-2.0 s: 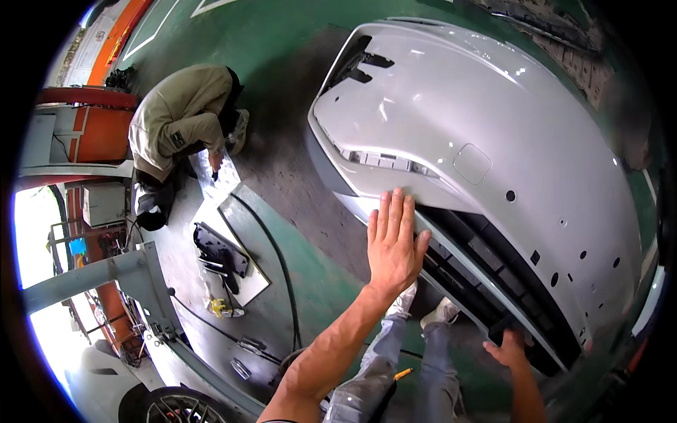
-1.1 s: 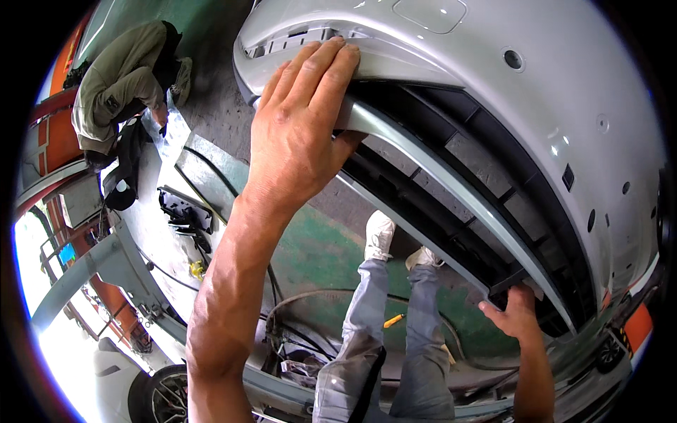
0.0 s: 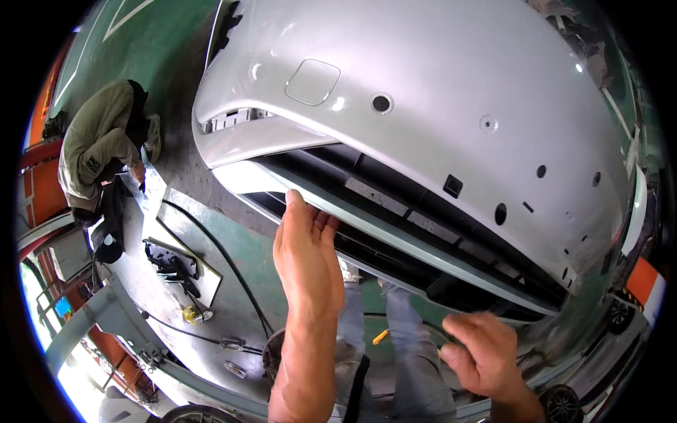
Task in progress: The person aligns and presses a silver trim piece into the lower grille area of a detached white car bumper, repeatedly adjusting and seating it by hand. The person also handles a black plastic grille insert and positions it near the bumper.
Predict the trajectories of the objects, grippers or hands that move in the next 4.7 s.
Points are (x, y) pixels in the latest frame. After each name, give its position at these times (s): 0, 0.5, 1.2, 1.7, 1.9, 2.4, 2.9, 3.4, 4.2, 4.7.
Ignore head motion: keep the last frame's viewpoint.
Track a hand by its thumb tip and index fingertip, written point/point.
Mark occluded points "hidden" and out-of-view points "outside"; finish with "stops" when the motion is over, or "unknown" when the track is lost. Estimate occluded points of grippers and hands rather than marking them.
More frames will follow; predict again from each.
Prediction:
white car bumper: (444, 143) (453, 134) (455, 133) (460, 144) (458, 138) (441, 120) (352, 72) (307, 81) (312, 83) (321, 67)
silver grille trim piece: (407, 243) (404, 234) (408, 233) (413, 248) (410, 246) (396, 231) (346, 218) (329, 218) (337, 224) (338, 212)
left hand: (292, 194)/(315, 189) (319, 156)/(325, 154) (305, 153)/(324, 161) (275, 149)/(297, 137) (260, 141)/(294, 132) (271, 155)/(303, 140) (252, 169)/(302, 138) (251, 168)/(290, 132) (255, 168)/(298, 134) (263, 172)/(303, 141)
right hand: (440, 343)/(452, 303) (386, 240)/(416, 221) (379, 231)/(417, 234) (374, 236)/(409, 232) (371, 235)/(405, 232) (376, 264)/(380, 240) (212, 70)/(242, 105) (200, 94)/(237, 123) (216, 84)/(245, 117) (216, 129)/(242, 156)

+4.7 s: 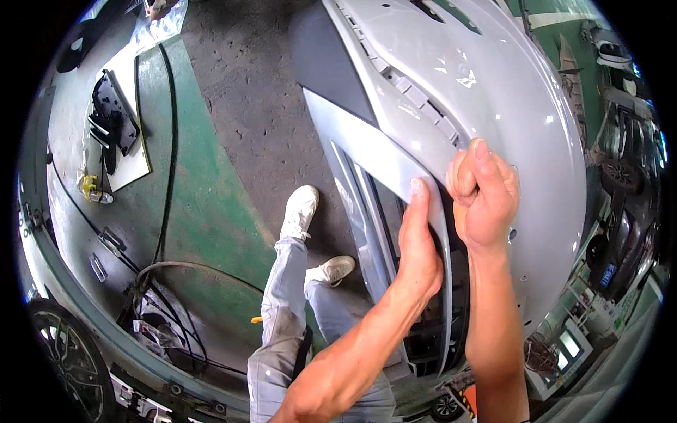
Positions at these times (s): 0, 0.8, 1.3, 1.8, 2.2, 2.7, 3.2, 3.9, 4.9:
white car bumper: (534, 211) (522, 217) (489, 230) (466, 230) (464, 222) (467, 224) (493, 213) (496, 214) (446, 201)
silver grille trim piece: (446, 275) (426, 287) (416, 291) (403, 282) (411, 286) (413, 286) (439, 275) (437, 270) (396, 267)
left hand: (410, 190)/(434, 183) (398, 190)/(414, 180) (406, 203)/(417, 204) (440, 259)/(417, 232) (456, 205)/(446, 160) (463, 215)/(459, 169) (411, 128)/(374, 89) (339, 290)/(326, 265) (293, 348)/(285, 336)
right hand: (476, 157)/(465, 201) (572, 145)/(528, 187) (513, 287)/(483, 290) (451, 304)/(444, 319) (450, 301)/(443, 317) (452, 295)/(442, 311) (468, 290)/(455, 305) (469, 287)/(455, 301) (349, 373)/(347, 376)

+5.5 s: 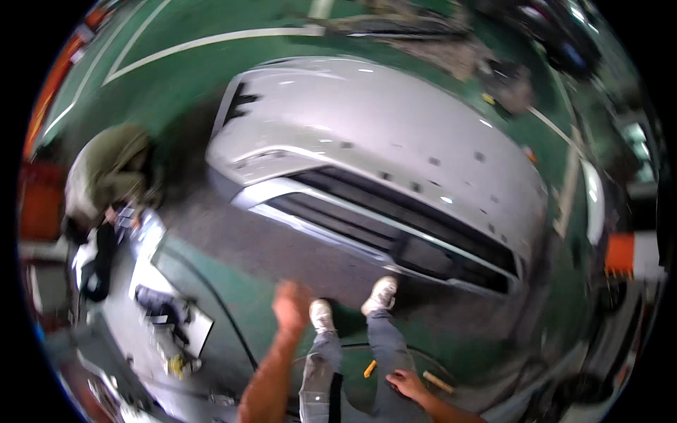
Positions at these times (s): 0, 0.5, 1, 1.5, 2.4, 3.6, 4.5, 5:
white car bumper: (402, 164) (402, 164) (402, 164) (402, 164) (402, 164) (500, 217) (494, 212) (490, 210)
silver grille trim piece: (391, 222) (391, 222) (391, 222) (391, 222) (391, 222) (380, 260) (385, 258) (389, 260)
left hand: (310, 291)/(305, 285) (287, 183)/(280, 174) (299, 290)/(290, 279) (383, 389)/(374, 387) (456, 330)/(456, 321) (502, 283)/(482, 268) (557, 306)/(558, 301) (578, 332)/(587, 333)
right hand: (390, 376)/(393, 381) (415, 362)/(414, 365) (501, 313)/(503, 306) (505, 290)/(511, 275) (491, 311)/(490, 309) (508, 283)/(513, 277) stops

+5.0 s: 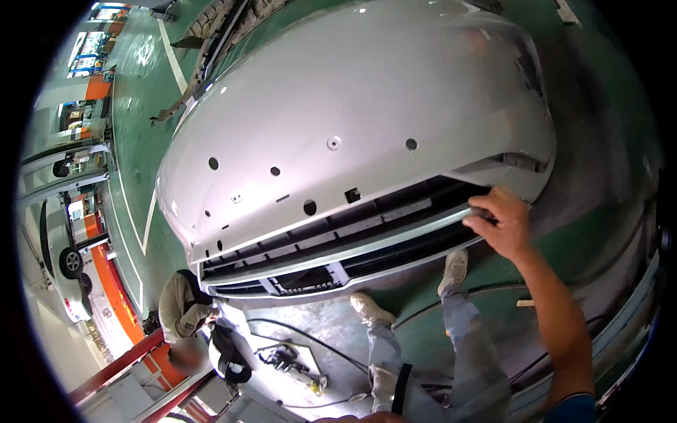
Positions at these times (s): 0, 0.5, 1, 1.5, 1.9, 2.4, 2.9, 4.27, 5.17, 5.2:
left hand: outside outside outside outside outside (374, 363)/(380, 357) (381, 339)/(385, 334) outside outside outside

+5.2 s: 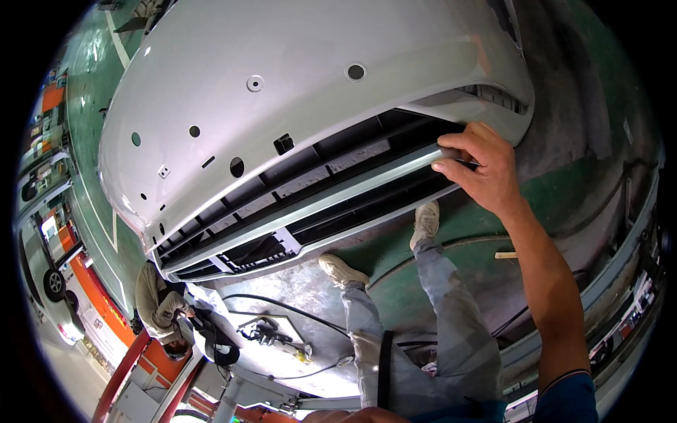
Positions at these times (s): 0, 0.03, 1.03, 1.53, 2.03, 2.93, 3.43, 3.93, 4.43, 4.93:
white car bumper: (249, 108) (249, 108) (248, 106) (248, 105) (248, 105) (256, 102) (258, 100) (271, 83) stops
silver grille trim piece: (277, 223) (277, 223) (276, 222) (276, 221) (276, 221) (279, 221) (280, 221) (300, 189) stops
left hand: outside outside outside outside outside (356, 333)/(356, 327) (371, 320)/(376, 315) (375, 311)/(376, 311) (317, 301)/(317, 302) (364, 293)/(359, 302)
right hand: (440, 165)/(448, 144) (440, 164)/(448, 144) (441, 164)/(448, 143) (441, 164)/(448, 143) (443, 162)/(446, 140) (442, 164)/(447, 140) (443, 163)/(448, 140) (430, 174)/(440, 151) (369, 292)/(370, 277) (386, 276)/(387, 263)

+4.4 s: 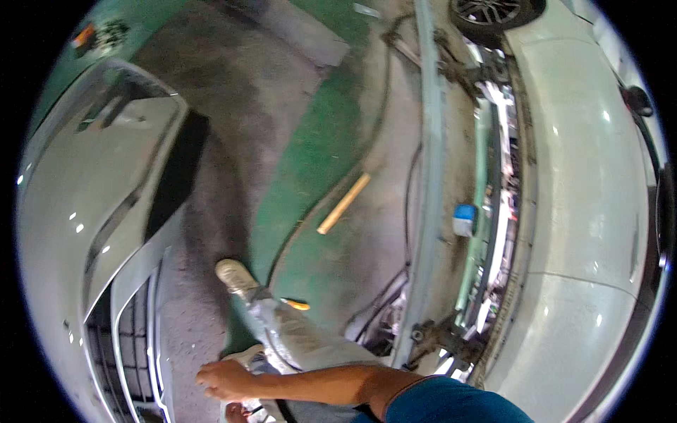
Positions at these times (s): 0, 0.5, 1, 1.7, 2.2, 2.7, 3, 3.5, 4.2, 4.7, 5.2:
white car bumper: (58, 307) (58, 307) (58, 307) (86, 321) (91, 326) (92, 321) (87, 302) (76, 313) stops
silver grille trim piece: (118, 354) (118, 354) (118, 354) (147, 391) (150, 385) (152, 382) (147, 372) (133, 377) stops
left hand: (236, 403)/(237, 403) (219, 389)/(229, 393) (238, 398)/(243, 400) (136, 382)/(118, 375) (129, 369)/(126, 366) (131, 366)/(127, 363) (170, 402)/(151, 400) outside outside outside/(305, 417) outside/(322, 421)
right hand: (209, 392)/(201, 382) (195, 381)/(189, 372) (186, 350)/(183, 342) (129, 363)/(113, 341) (134, 357)/(121, 337) (134, 356)/(122, 338) (129, 368)/(118, 349) (284, 348)/(283, 337) (281, 318)/(282, 312) (263, 288)/(269, 282) (243, 389)/(245, 384)

